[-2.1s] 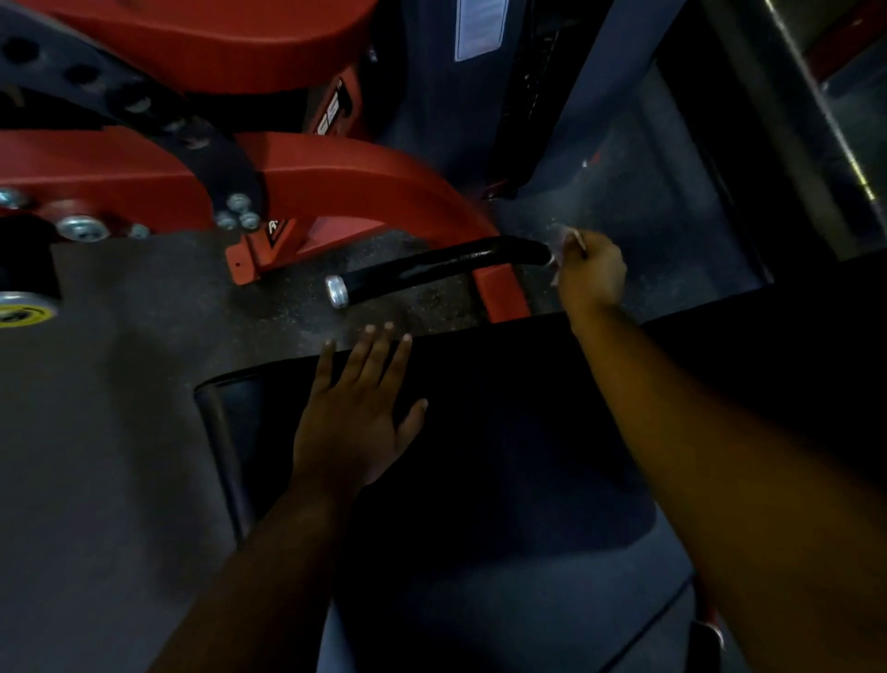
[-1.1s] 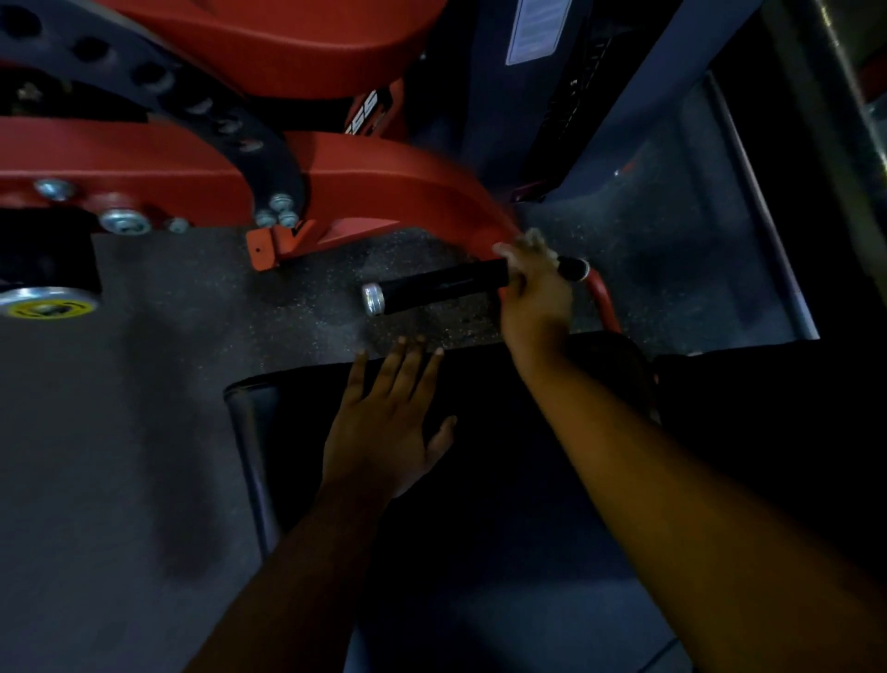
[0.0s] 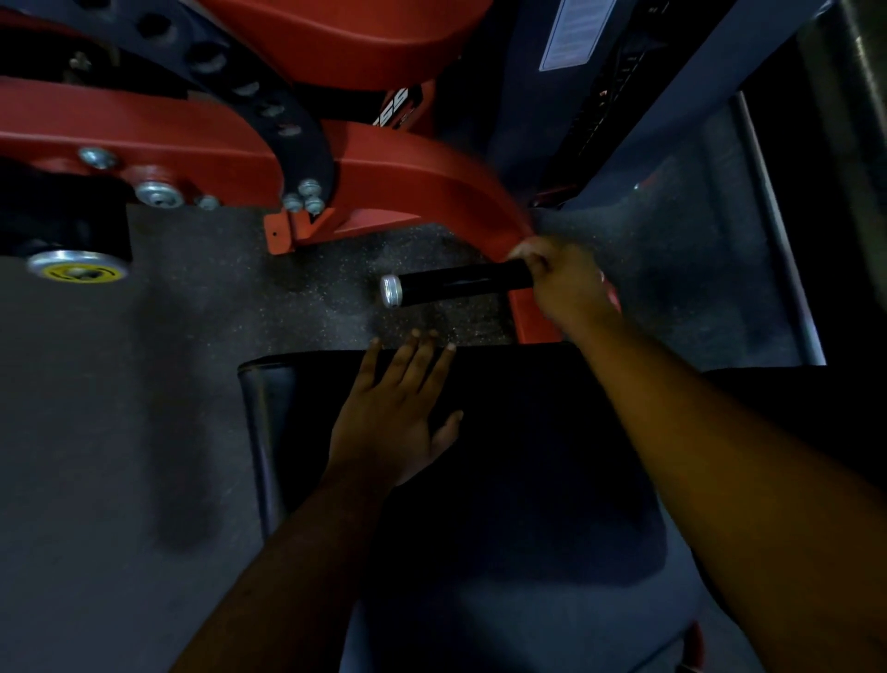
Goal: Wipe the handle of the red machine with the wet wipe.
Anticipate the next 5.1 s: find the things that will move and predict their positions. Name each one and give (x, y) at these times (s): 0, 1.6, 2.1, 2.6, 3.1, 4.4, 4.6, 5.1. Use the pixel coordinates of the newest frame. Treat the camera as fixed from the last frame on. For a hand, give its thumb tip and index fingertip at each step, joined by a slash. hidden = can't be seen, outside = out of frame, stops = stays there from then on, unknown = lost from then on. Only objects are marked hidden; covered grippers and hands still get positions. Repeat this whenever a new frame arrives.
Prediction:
white wet wipe: (524, 250) (596, 275) (567, 303) (461, 306) (416, 280) (492, 271) (433, 276) (443, 282)
right hand: (531, 253)/(508, 263) (591, 284)/(587, 282) (575, 311)/(557, 295) (459, 301)/(441, 297) (483, 309)/(419, 287) (492, 266)/(476, 261) (431, 283)/(410, 274) (467, 288)/(437, 277)

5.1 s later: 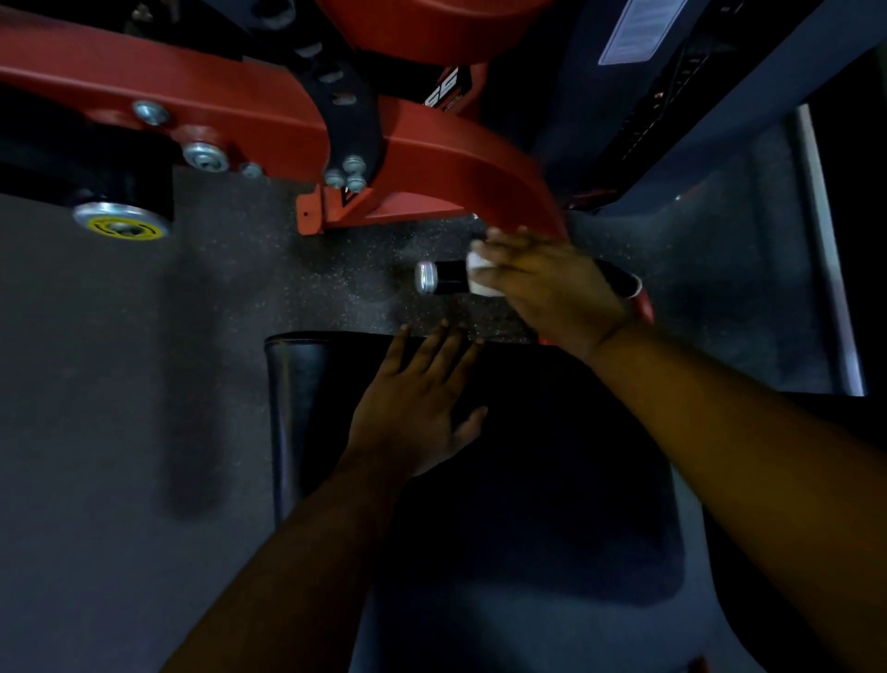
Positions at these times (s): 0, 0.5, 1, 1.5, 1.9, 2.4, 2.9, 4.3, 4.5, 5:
white wet wipe: (481, 272) (622, 275) (622, 269) (598, 253) (640, 286) (619, 312) (642, 271) (596, 281) (479, 288) (497, 594)
left hand: (483, 406)/(473, 336) (481, 404)/(472, 336) (482, 402)/(471, 335) (480, 403)/(469, 337) (481, 403)/(470, 338) (481, 403)/(470, 336) (481, 403)/(470, 337) (456, 412)/(444, 343) (413, 446)/(398, 376) outside/(309, 529)
right hand: (506, 280)/(474, 267) (631, 276)/(618, 269) (624, 268)/(610, 266) (587, 284)/(580, 251) (637, 292)/(627, 287) (630, 305)/(619, 296) (651, 278)/(636, 265) (581, 280)/(576, 270) (468, 310)/(479, 294) (510, 612)/(502, 592)

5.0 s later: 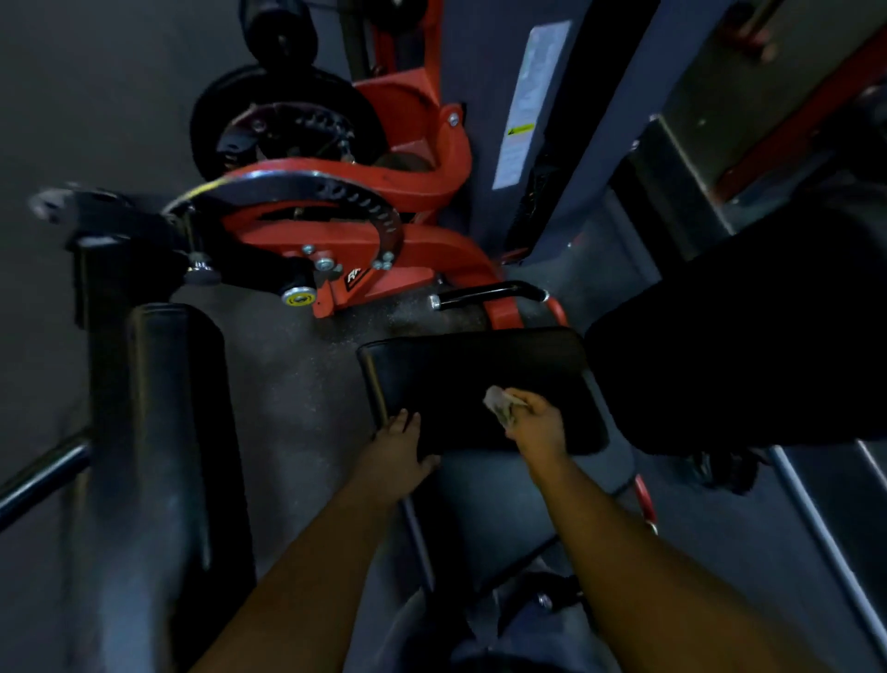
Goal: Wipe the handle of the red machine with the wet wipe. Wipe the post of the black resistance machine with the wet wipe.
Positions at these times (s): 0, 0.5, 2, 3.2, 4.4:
white wet wipe: (500, 404) (638, 544) outside hidden hidden
left hand: (437, 455)/(413, 411) (592, 561)/(568, 499) outside unknown
right hand: (508, 411)/(502, 400) (659, 558)/(643, 535) outside unknown

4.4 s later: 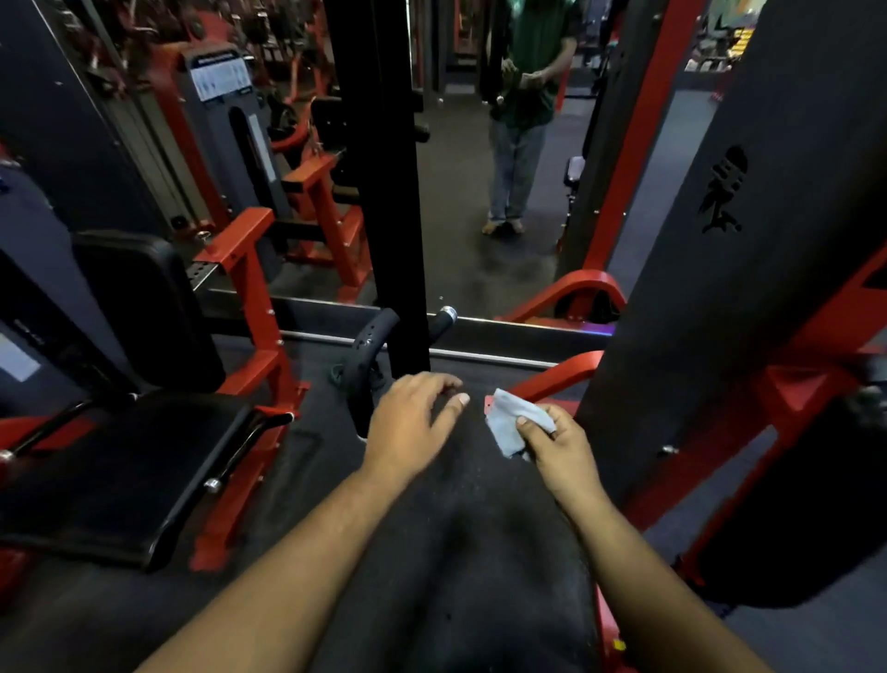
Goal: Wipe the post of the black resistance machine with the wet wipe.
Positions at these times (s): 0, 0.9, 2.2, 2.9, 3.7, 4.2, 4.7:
white wet wipe: (514, 419) (433, 333) (443, 359) (455, 348) (439, 310) (442, 306) (433, 323)
left hand: (464, 396)/(458, 386) (425, 305)/(382, 334) (424, 304)/(383, 329) stops
right hand: (523, 424)/(519, 420) (448, 349)/(421, 326) (466, 370)/(441, 349) (462, 352)/(458, 339) (440, 336)/(423, 317) (438, 330)/(419, 314) (439, 319)/(420, 316)

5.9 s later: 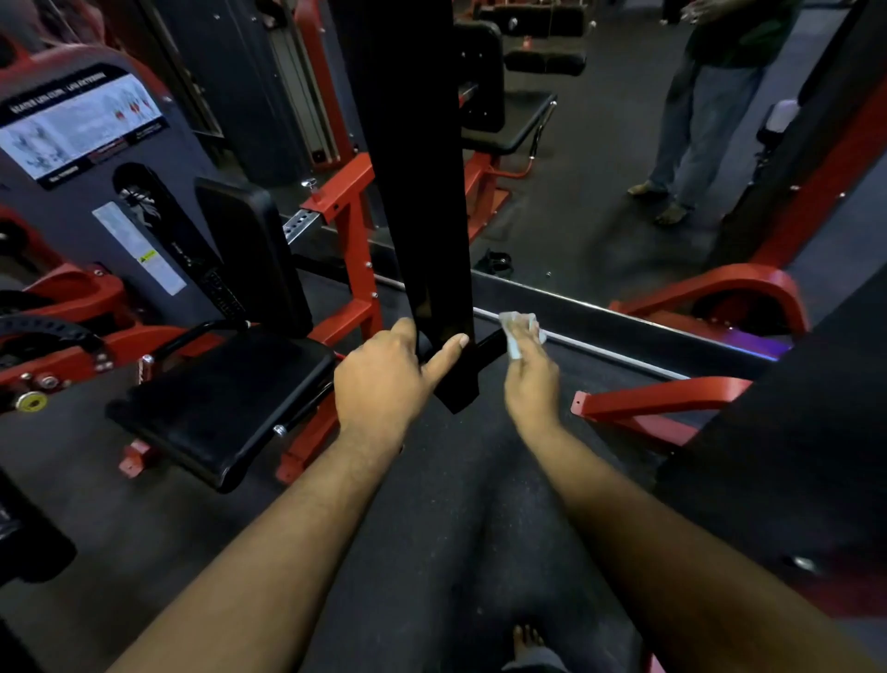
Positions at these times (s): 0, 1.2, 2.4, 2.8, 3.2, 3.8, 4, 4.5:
white wet wipe: (521, 332) (527, 382) (507, 351) (485, 382) (504, 361) (487, 408) (417, 408) (386, 364)
left hand: (464, 335)/(406, 360) (460, 333)/(401, 358) (456, 333)/(401, 353) (447, 348)/(407, 353) (435, 352)/(407, 355) (414, 364)/(404, 351) (398, 327)/(400, 327) (406, 341)/(465, 318)
right hand: (521, 359)/(514, 317) (545, 372)/(535, 363) (521, 364)/(505, 337) (491, 378)/(480, 360) (500, 372)/(499, 339) (490, 418)/(490, 388) (414, 422)/(423, 387) (380, 380)/(396, 346)

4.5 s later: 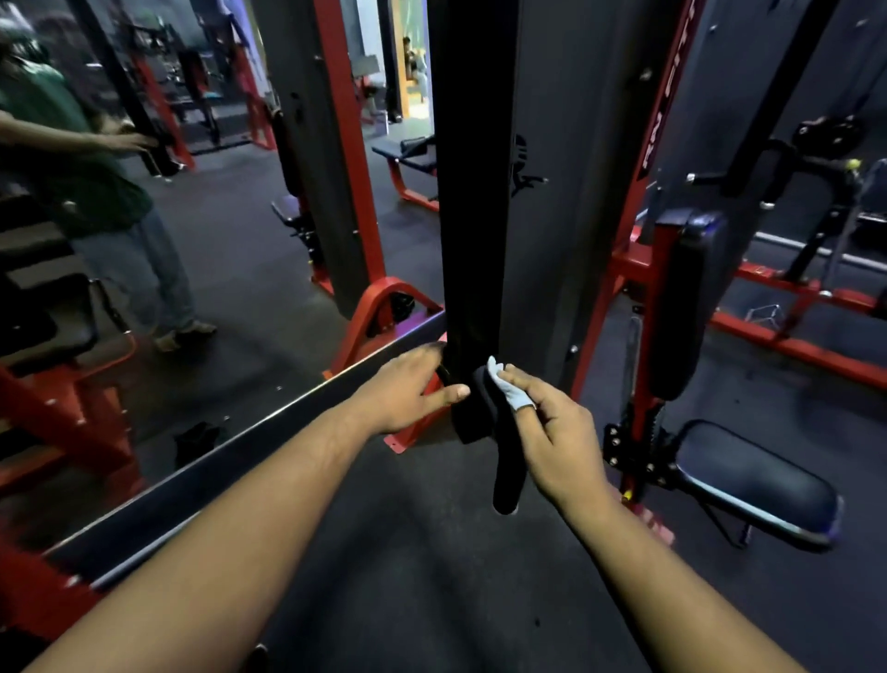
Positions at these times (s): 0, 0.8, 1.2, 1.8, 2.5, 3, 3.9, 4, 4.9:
white wet wipe: (509, 387) hidden hidden (520, 395) (513, 379) (520, 387) (539, 427) (543, 452) (498, 442)
left hand: (471, 386)/(451, 354) (461, 405)/(477, 393) (467, 406)/(484, 388) (471, 404)/(493, 387) (480, 401)/(500, 386) (476, 405)/(498, 389) (478, 410)/(494, 388) (469, 411)/(492, 395) (457, 409)/(492, 391)
right hand: (518, 400)/(502, 369) (500, 364)/(501, 399) (482, 379)/(507, 367) (476, 382)/(497, 359) (511, 416)/(501, 383) (519, 409)/(527, 379) (522, 448)/(550, 427) (523, 470)/(553, 454) (464, 489)/(495, 443)

